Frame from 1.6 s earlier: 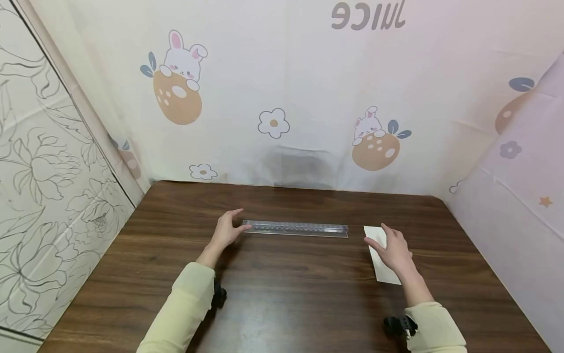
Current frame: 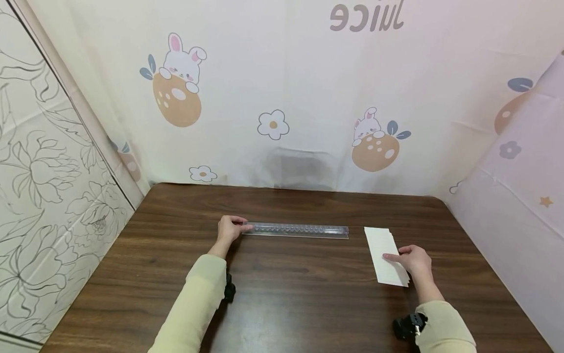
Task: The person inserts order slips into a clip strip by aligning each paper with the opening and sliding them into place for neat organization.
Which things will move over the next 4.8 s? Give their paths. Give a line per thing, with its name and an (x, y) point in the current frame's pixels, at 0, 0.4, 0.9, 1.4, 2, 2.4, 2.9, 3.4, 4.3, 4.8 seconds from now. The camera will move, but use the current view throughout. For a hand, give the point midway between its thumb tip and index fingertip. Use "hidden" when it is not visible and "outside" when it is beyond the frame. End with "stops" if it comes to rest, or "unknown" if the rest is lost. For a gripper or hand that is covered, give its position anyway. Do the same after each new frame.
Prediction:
white paper order slip: (386, 256) (386, 256) (386, 255) (386, 255) (388, 255) (390, 253) (388, 254) (382, 252) (367, 249) (362, 253)
right hand: (404, 256) (404, 259) (405, 259) (407, 258) (416, 255) (420, 253) (415, 257) (408, 254) (389, 248) (383, 254)

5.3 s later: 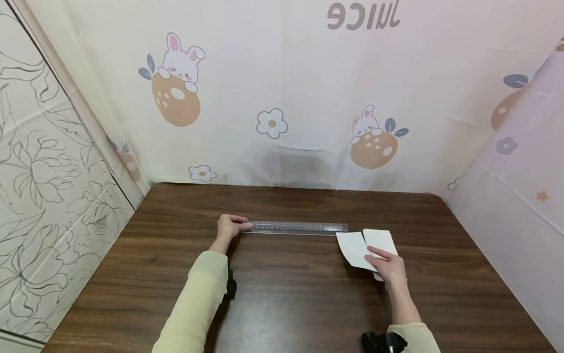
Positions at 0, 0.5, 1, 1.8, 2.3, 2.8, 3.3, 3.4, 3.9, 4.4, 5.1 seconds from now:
white paper order slip: (356, 251) (351, 248) (347, 248) (343, 248) (340, 247) (337, 249) (333, 249) (332, 249) (327, 249) (323, 249) (317, 248)
right hand: (377, 254) (372, 252) (367, 252) (364, 250) (361, 250) (358, 249) (354, 249) (353, 249) (348, 249) (343, 249) (337, 248)

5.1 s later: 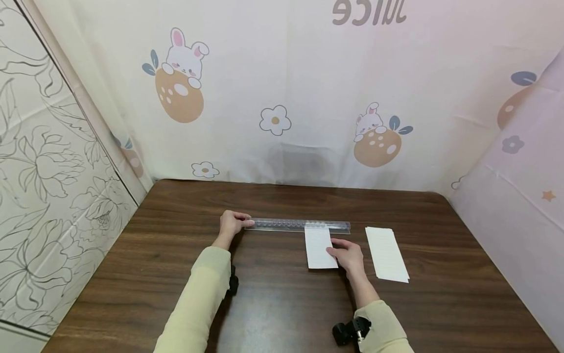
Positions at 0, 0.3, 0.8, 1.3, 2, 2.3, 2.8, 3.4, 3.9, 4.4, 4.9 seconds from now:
white paper order slip: (320, 246) (318, 247) (311, 246) (306, 246) (300, 245) (299, 245) (295, 245) (288, 246) (281, 245) (278, 245) (274, 245)
right hand: (339, 246) (337, 246) (331, 245) (325, 245) (318, 245) (318, 245) (313, 245) (307, 245) (301, 244) (296, 244) (293, 244)

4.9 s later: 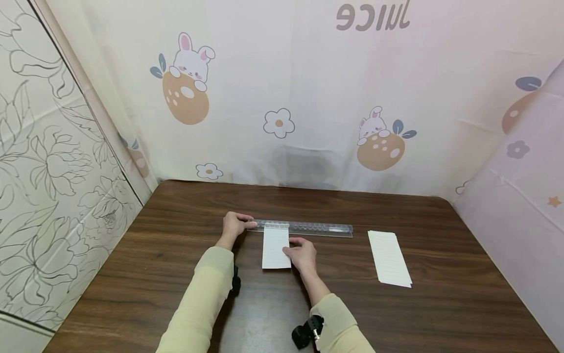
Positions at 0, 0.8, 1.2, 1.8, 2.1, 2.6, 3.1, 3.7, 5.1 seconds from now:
white paper order slip: (276, 246) (271, 246) (269, 246) (264, 246) (264, 246) stops
right hand: (295, 246) (290, 245) (287, 246) (283, 245) (282, 245) (279, 244) (279, 244) (278, 245) (301, 248)

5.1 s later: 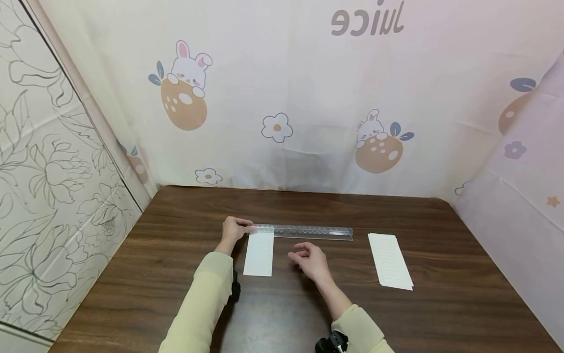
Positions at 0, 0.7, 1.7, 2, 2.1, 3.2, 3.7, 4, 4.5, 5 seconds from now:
right hand: (301, 252) (345, 254) (389, 253) (401, 254) (403, 255) (406, 265) (406, 266) (407, 266) (412, 266) (417, 263)

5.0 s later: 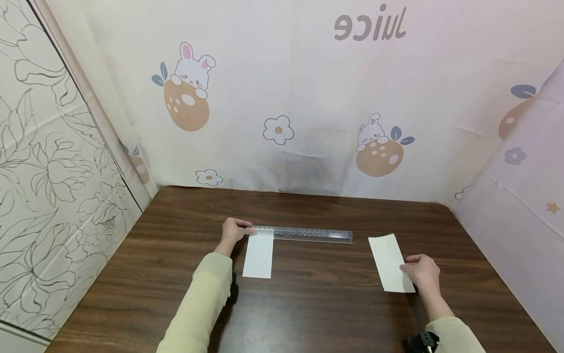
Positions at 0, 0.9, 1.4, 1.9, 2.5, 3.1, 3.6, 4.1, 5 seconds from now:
white paper order slip: (391, 263) (398, 258) (393, 256) (381, 258) (371, 260) (363, 261) (358, 259) (354, 257) (348, 256)
right hand: (417, 266) (424, 262) (419, 257) (406, 259) (393, 262) (386, 264) (381, 261) (376, 261) (370, 258)

